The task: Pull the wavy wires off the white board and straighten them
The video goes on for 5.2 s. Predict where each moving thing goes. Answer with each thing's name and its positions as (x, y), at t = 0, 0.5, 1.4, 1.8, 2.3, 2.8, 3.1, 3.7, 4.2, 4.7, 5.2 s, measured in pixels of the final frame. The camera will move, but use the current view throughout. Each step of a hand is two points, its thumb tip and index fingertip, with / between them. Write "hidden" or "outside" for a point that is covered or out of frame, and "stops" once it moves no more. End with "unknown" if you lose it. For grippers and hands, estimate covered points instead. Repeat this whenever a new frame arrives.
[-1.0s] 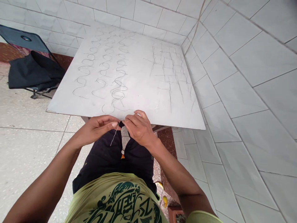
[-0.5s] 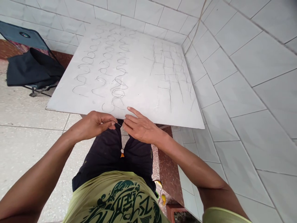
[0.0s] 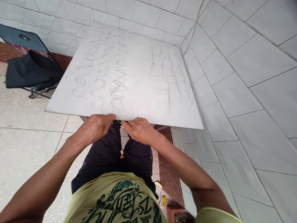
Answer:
thin metal wire: (118, 121) (118, 120) (119, 121) (122, 122) (124, 120) (124, 123) (121, 120) (126, 123) (127, 122) (133, 120) (140, 117)
left hand: (112, 121)/(115, 119) (107, 117)/(110, 119) (109, 116)/(110, 120) unknown
right hand: (128, 127)/(122, 123) (127, 126)/(128, 127) (129, 134)/(124, 126) (132, 130)/(128, 130) (133, 129)/(129, 126) (125, 130)/(130, 132) (122, 125)/(126, 132) (138, 122)/(132, 129) (131, 135)/(129, 138) (136, 131)/(133, 134) (141, 130)/(137, 131)

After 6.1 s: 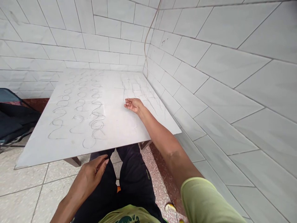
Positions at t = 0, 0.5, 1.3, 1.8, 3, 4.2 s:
thin metal wire: (97, 121) (97, 121) (97, 121) (97, 121) (103, 120) (114, 130)
left hand: (108, 162)/(110, 157) (110, 169)/(113, 165) (110, 174)/(112, 169) (110, 179)/(113, 175) (107, 163)/(109, 158) (100, 162)/(99, 149)
right hand: (127, 100)/(127, 99) (127, 102)/(127, 102) (128, 104)/(128, 106) (106, 117)/(108, 119) (112, 113)/(112, 117) (125, 126)/(126, 128)

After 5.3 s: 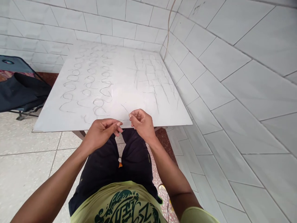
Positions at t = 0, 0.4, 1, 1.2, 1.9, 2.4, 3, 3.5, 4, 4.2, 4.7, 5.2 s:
thin metal wire: (127, 114) (123, 120) (121, 124) (121, 124) (119, 125) (120, 127) (117, 129) (110, 133) (113, 132) (112, 132) (113, 133) (112, 130)
left hand: (123, 123)/(123, 124) (121, 126)/(123, 126) (118, 128)/(119, 118) (116, 129)/(120, 121) (112, 124)/(115, 118) (114, 134)/(118, 129) (117, 131)/(120, 130) (106, 129)/(109, 129) (102, 126)/(103, 126) (100, 124)/(101, 126) unknown
right hand: (130, 114)/(131, 117) (126, 118)/(122, 119) (123, 125)/(125, 131) (124, 125)/(126, 132) (127, 123)/(127, 130) (127, 122)/(128, 129) (119, 130)/(120, 136) (121, 146)/(125, 143) (122, 137)/(128, 139) (125, 139)/(123, 139) (116, 144)/(123, 136) (117, 135)/(121, 137)

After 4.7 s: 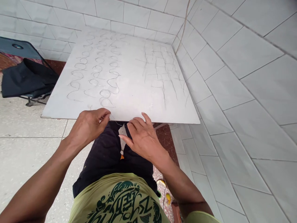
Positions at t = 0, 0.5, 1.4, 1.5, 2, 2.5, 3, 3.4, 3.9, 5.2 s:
thin metal wire: (118, 124) (117, 121) (122, 120) (122, 121) (127, 119) (141, 97) (147, 85) (145, 84) (146, 81) (145, 85)
thin metal wire: (105, 97) (105, 97) (105, 97) (105, 97) (105, 97) (105, 97) (105, 97) (105, 97) (105, 97) (118, 95)
right hand: (121, 135)/(128, 128) (121, 126)/(125, 129) (131, 132)/(128, 129) (133, 130)/(129, 129) (133, 134)/(133, 140) (146, 120)/(144, 124) (149, 90)/(148, 93) (146, 88)/(145, 88) (149, 87)/(149, 90) (125, 83)/(126, 86)

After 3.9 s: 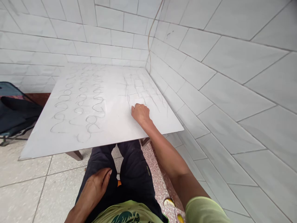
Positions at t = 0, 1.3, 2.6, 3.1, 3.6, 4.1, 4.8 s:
thin metal wire: (92, 123) (105, 121) (107, 152) (102, 146) (102, 142) stops
left hand: (111, 173)/(113, 171) (107, 173)/(110, 171) (95, 143)/(96, 144) (97, 146)/(99, 139) (99, 149)/(102, 144) (100, 151)/(102, 148) (100, 148)/(100, 141)
right hand: (134, 107)/(134, 110) (111, 108)/(113, 111) (106, 137)/(107, 142) (107, 143)/(108, 150) (108, 140)/(110, 147) (107, 139)/(111, 146) (106, 141)/(110, 148)

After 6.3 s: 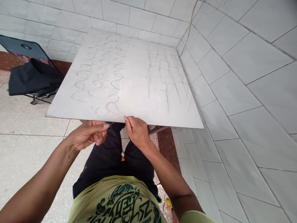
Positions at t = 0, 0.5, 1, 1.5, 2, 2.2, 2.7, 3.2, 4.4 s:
thin metal wire: (115, 121) (110, 130) (117, 125) (120, 125) (115, 124) (114, 122) (112, 122) (114, 121) (119, 121)
left hand: (110, 126)/(104, 137) (117, 125)/(118, 127) (110, 122)/(112, 123) (106, 130)/(111, 126) (107, 119)/(107, 121) (106, 121)/(107, 124) (108, 122)/(107, 126) unknown
right hand: (126, 119)/(128, 128) (117, 127)/(119, 131) (126, 124)/(130, 131) (134, 115)/(130, 124) (120, 133)/(119, 122) (121, 129)/(121, 126) (124, 133)/(115, 123) (121, 131)/(118, 121) (127, 126)/(121, 125)

